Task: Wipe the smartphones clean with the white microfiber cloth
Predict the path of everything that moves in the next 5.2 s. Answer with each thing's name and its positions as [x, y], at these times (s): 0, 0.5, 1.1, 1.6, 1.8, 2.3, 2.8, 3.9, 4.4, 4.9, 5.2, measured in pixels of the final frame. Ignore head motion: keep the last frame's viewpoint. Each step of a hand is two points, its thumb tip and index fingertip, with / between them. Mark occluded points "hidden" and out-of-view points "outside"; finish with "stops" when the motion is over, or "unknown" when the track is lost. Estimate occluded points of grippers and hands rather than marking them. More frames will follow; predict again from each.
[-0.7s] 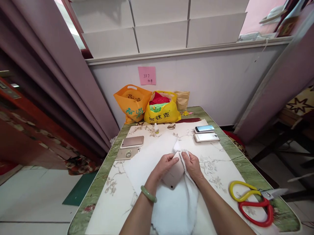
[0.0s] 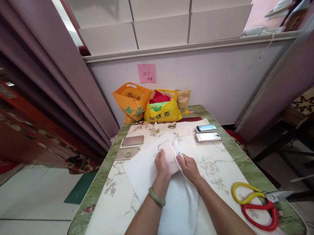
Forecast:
pale gold smartphone: [169, 157] [175, 162] [174, 162] [168, 154] [175, 155] [168, 148] [169, 147] [179, 166] [176, 160] [167, 152] [175, 155]
left hand: [164, 149]/[166, 152] [172, 153]/[173, 155] [170, 152]/[173, 155] [163, 151]/[163, 149] [173, 157]/[172, 156] [166, 151]/[170, 153] [171, 156]/[173, 153] [181, 163]/[181, 171] [172, 154]/[175, 157] [162, 150]/[166, 150] [177, 157]/[178, 164]
right hand: [178, 156]/[180, 164] [180, 156]/[181, 163] [180, 156]/[181, 163] [180, 157]/[180, 161] [189, 151]/[186, 155] [181, 155]/[183, 162] [198, 150]/[189, 155] [189, 151]/[188, 157] [180, 155]/[179, 159] [176, 160]/[176, 163] [190, 151]/[188, 155]

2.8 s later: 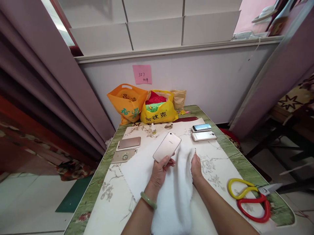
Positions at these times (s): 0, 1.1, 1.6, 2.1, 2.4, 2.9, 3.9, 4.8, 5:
pale gold smartphone: [167, 148] [177, 166] [174, 160] [165, 153] [173, 156] [169, 152] [179, 161] [179, 164] [178, 172]
white microfiber cloth: [164, 186] [164, 190] [163, 189] [163, 188] [164, 188] [166, 189] [163, 185] [164, 187] [163, 194]
left hand: [169, 156]/[171, 153] [178, 163]/[179, 170] [169, 154]/[173, 157] [159, 151]/[164, 151] [175, 157]/[176, 164] [169, 153]/[173, 155] [175, 155]/[178, 159] [177, 158]/[176, 166] [178, 161]/[177, 169]
right hand: [195, 149]/[186, 154] [186, 150]/[185, 157] [177, 155]/[177, 159] [173, 160]/[174, 163] [187, 151]/[185, 155] [182, 152]/[181, 159] [183, 151]/[184, 157] [184, 151]/[183, 156] [188, 149]/[187, 155]

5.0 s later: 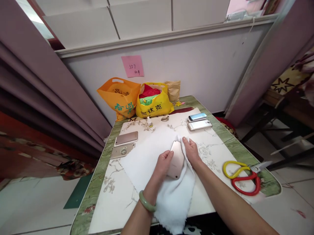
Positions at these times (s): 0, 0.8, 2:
pale gold smartphone: [175, 160] [168, 140] [167, 147]
white microfiber cloth: [162, 181] [163, 175] [159, 179]
left hand: [174, 150]/[173, 158] [161, 140]/[161, 137] [165, 145]/[165, 145]
right hand: [184, 138]/[183, 144] [181, 138]/[181, 143] [175, 143]/[179, 150]

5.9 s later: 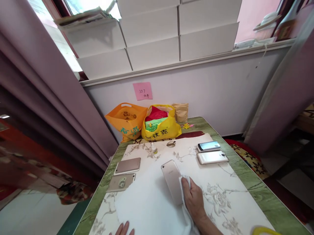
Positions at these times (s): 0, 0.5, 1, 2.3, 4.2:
pale gold smartphone: [174, 181] [175, 180] [177, 180] [167, 186] [168, 177]
white microfiber cloth: [155, 204] [158, 225] outside [149, 214] hidden
right hand: [184, 179]/[184, 187] [185, 180]/[186, 188] [187, 180]/[188, 187] [175, 165]/[177, 176] unknown

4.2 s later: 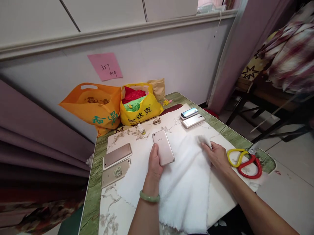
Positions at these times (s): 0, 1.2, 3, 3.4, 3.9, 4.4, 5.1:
pale gold smartphone: [163, 148] [155, 147] [163, 150] stops
white microfiber cloth: hidden [177, 183] [166, 181] [166, 182] [162, 179] [165, 183] [157, 176]
left hand: [157, 144]/[160, 141] [149, 144]/[155, 140] [158, 147]/[164, 143] [159, 147]/[165, 142] [158, 147]/[164, 142] [161, 150]/[165, 147] [164, 150]/[167, 144]

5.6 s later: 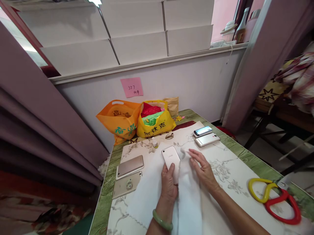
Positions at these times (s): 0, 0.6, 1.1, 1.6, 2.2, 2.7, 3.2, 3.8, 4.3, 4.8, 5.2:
pale gold smartphone: [172, 164] [171, 165] [176, 166] [177, 168] [180, 169] [175, 167] [175, 166] [170, 162] [183, 163] [183, 173] [167, 166]
white microfiber cloth: [171, 195] [172, 199] [183, 203] [181, 204] [183, 206] [182, 208] [182, 207] [181, 205] [187, 204] [186, 209] [180, 207]
left hand: [175, 164]/[172, 156] [167, 162]/[170, 158] [172, 164]/[172, 159] [172, 164]/[177, 160] [172, 163]/[177, 160] [168, 164]/[173, 161] [175, 163]/[178, 165] [173, 162]/[179, 172] [162, 164]/[177, 161] [180, 162]/[182, 164] [162, 161]/[165, 160]
right hand: [191, 161]/[186, 155] [186, 178]/[183, 159] [213, 183]/[208, 173] [191, 190]/[188, 176] [184, 161]/[188, 168] [183, 171]/[186, 178] [188, 162]/[189, 170] [184, 165]/[185, 172] [201, 156]/[195, 157] [187, 162]/[186, 169] [179, 172]/[185, 179]

